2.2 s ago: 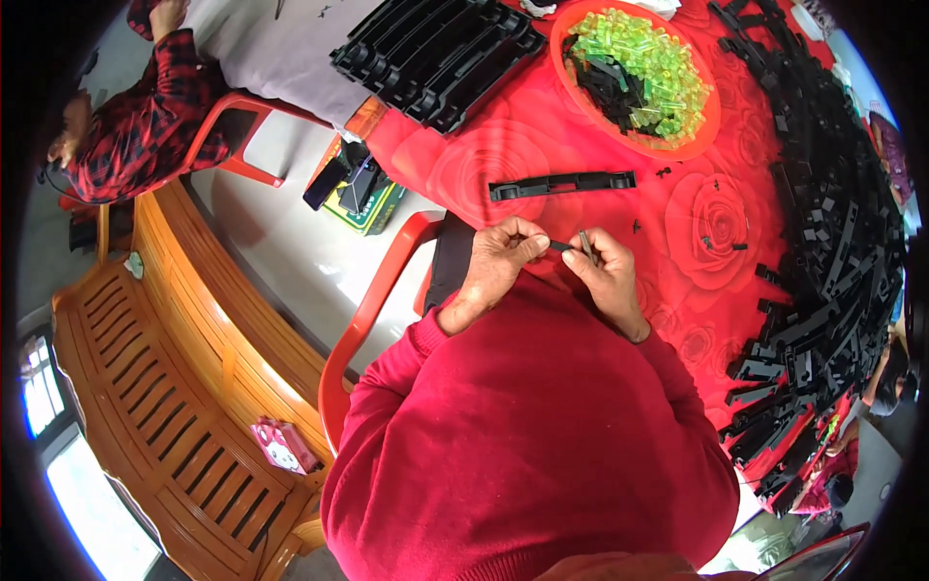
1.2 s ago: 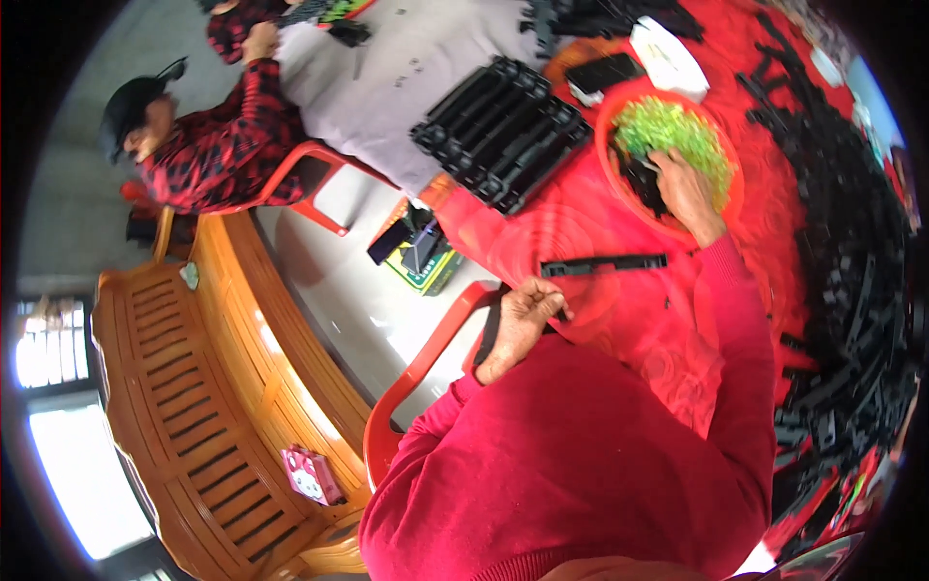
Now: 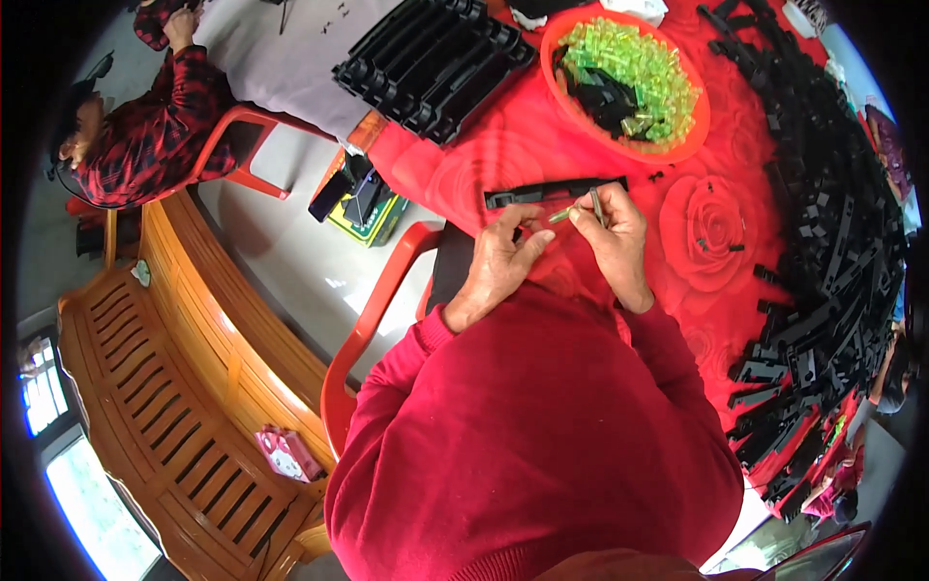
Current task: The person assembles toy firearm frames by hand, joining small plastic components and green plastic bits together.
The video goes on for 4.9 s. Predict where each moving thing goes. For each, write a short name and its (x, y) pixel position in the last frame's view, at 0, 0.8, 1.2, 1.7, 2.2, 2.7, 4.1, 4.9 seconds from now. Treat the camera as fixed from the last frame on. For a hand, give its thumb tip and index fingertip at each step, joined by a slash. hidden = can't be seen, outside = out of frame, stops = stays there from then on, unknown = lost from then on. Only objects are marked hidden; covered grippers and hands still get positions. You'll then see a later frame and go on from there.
long black plastic frame: (556, 189) (557, 191) (554, 190) (556, 198) (555, 195) (557, 195) (561, 216) (555, 212)
thin metal tool: (597, 206) (596, 204) (576, 198) (569, 207) (557, 214) (570, 218) (593, 198) (563, 215)
translucent green plastic bit: (560, 216) (563, 199) (552, 198) hidden hidden hidden hidden hidden
right hand: (573, 209)/(584, 208) (577, 199)/(584, 200) (566, 199)/(573, 194) (569, 211)/(576, 201) (563, 218)/(557, 201) (572, 219)/(568, 198) (602, 203)/(595, 192) (582, 212)/(586, 207)

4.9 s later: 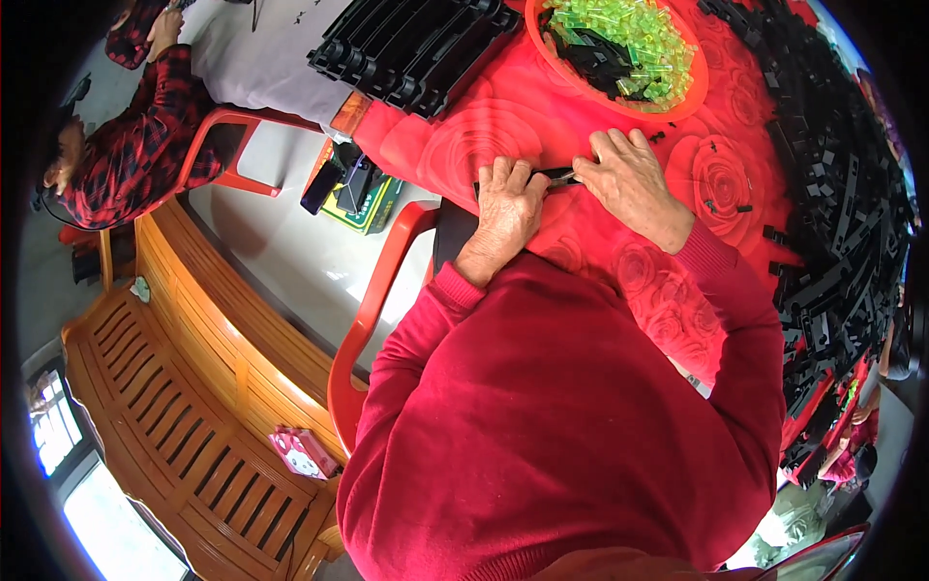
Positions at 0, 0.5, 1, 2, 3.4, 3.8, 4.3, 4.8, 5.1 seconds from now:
long black plastic frame: (556, 174) (554, 175) (554, 174) (538, 178) (551, 170) (551, 170) (537, 180) stops
small black plastic cover piece: hidden hidden hidden (530, 188) (543, 210) (555, 205) (552, 184) stops
thin metal tool: (565, 177) (563, 179) (561, 185) (551, 182) (582, 208) (599, 194) (593, 163) (590, 164) (583, 162)
left hand: (540, 193)/(543, 182) (542, 192)/(540, 185) (539, 197)/(540, 182) (534, 200)/(523, 176) (526, 197)/(527, 160) (546, 203)/(542, 169) (523, 205)/(524, 188) (524, 202)/(533, 187) (524, 201)/(534, 185)
right hand: (584, 173)/(588, 168) (578, 174)/(580, 168) (578, 175)/(581, 165) (566, 181)/(569, 176) (548, 219)/(550, 219) (570, 201)/(572, 200) (568, 172)/(578, 178) stops

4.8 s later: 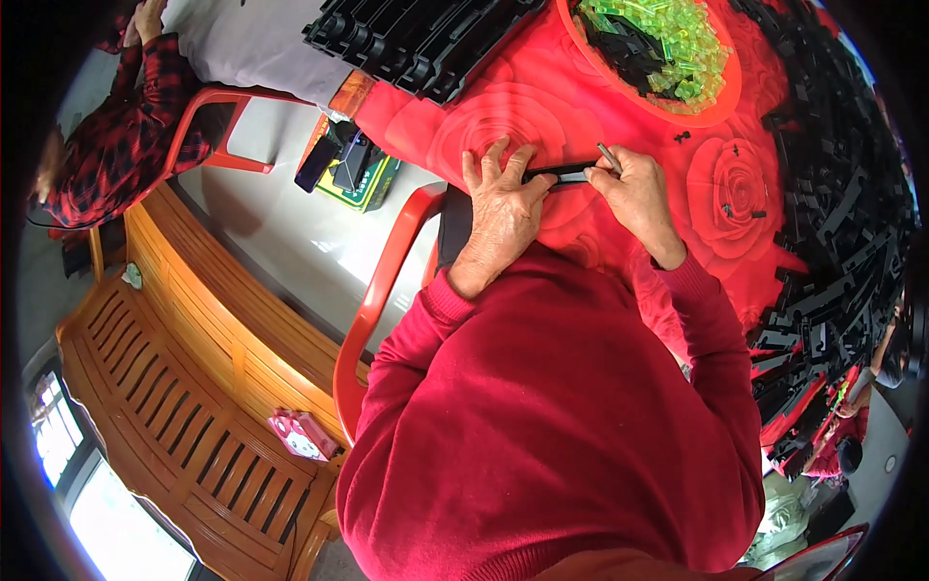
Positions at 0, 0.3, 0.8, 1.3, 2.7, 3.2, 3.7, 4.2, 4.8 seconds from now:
long black plastic frame: (557, 173) (553, 173) (570, 177) (574, 176) (576, 174) (576, 177) (575, 178) (586, 178) (589, 189)
thin metal tool: (610, 158) (603, 156) (587, 162) (589, 163) (591, 166) (591, 178) (585, 181) (604, 181) (617, 200)
left hand: (538, 194)/(548, 178) (539, 193)/(550, 177) (548, 195)/(549, 186) (548, 192)/(548, 180) (552, 179)/(549, 161) (552, 187)/(541, 171) (543, 187)/(535, 169) (568, 175)/(558, 161) (572, 193)/(569, 175)
right hand: (588, 169)/(600, 172) (590, 169)/(599, 169) (580, 173)/(596, 171) (587, 175)/(599, 173) (587, 172)/(603, 177) (582, 176)/(594, 179) (581, 180)/(590, 178) (600, 182)/(609, 183) (609, 202)/(608, 196)

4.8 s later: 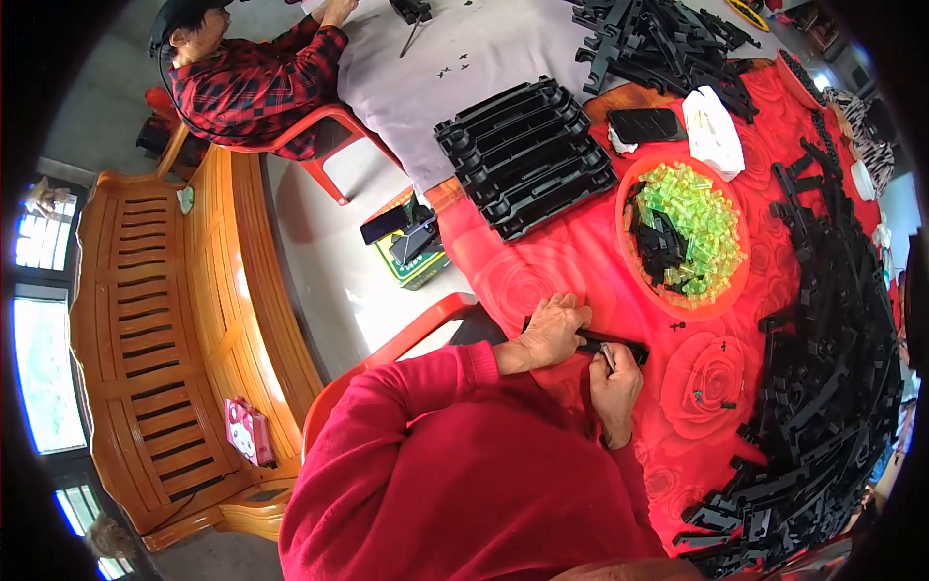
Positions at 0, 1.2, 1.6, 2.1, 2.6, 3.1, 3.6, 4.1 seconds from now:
long black plastic frame: (589, 341) (595, 330) (593, 331) (593, 331) (593, 332) (593, 334) (599, 331) (604, 327)
thin metal tool: (608, 357) (615, 338) (613, 338) (618, 337) (613, 341) (612, 342) (612, 337) (612, 335)
left hand: (576, 341)/(579, 326) (586, 327)/(576, 314) (591, 332)/(578, 318) (592, 333)/(578, 317) (592, 332)/(580, 317) (592, 337)/(585, 319) (595, 328)/(584, 313) (600, 326)/(589, 308)
right hand: (601, 357)/(603, 352) (628, 341)/(638, 333) (625, 341)/(632, 337) (631, 340)/(642, 338) (626, 341)/(640, 342) (623, 341)/(634, 340) (625, 333)/(635, 330) (623, 332)/(631, 329)

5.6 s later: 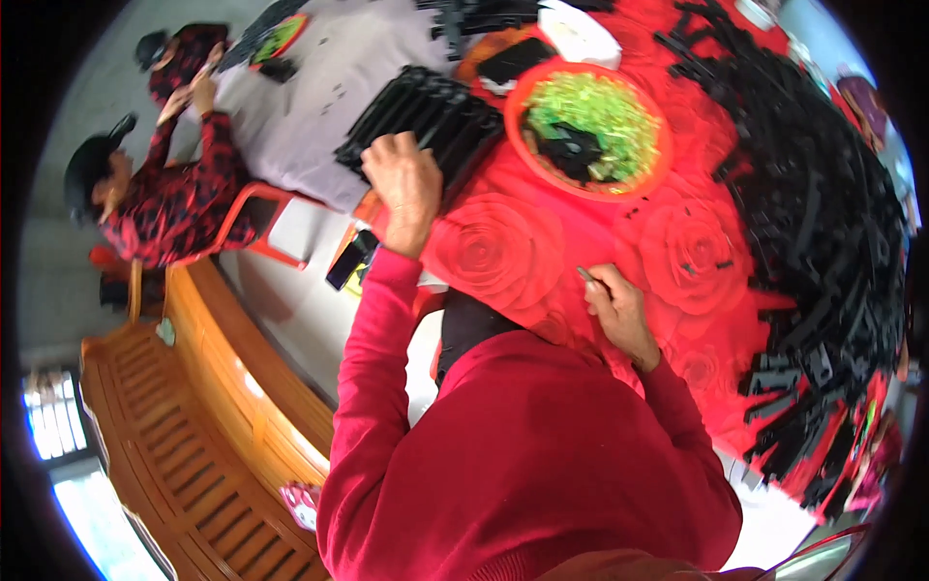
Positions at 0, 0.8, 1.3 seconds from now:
thin metal tool: (585, 276) (759, 255) (745, 260)
left hand: (424, 153)/(411, 141) (532, 309)/(532, 261) (505, 282)/(490, 240)
right hand: (588, 284)/(586, 279) (754, 256)/(773, 258) (741, 264)/(755, 259)

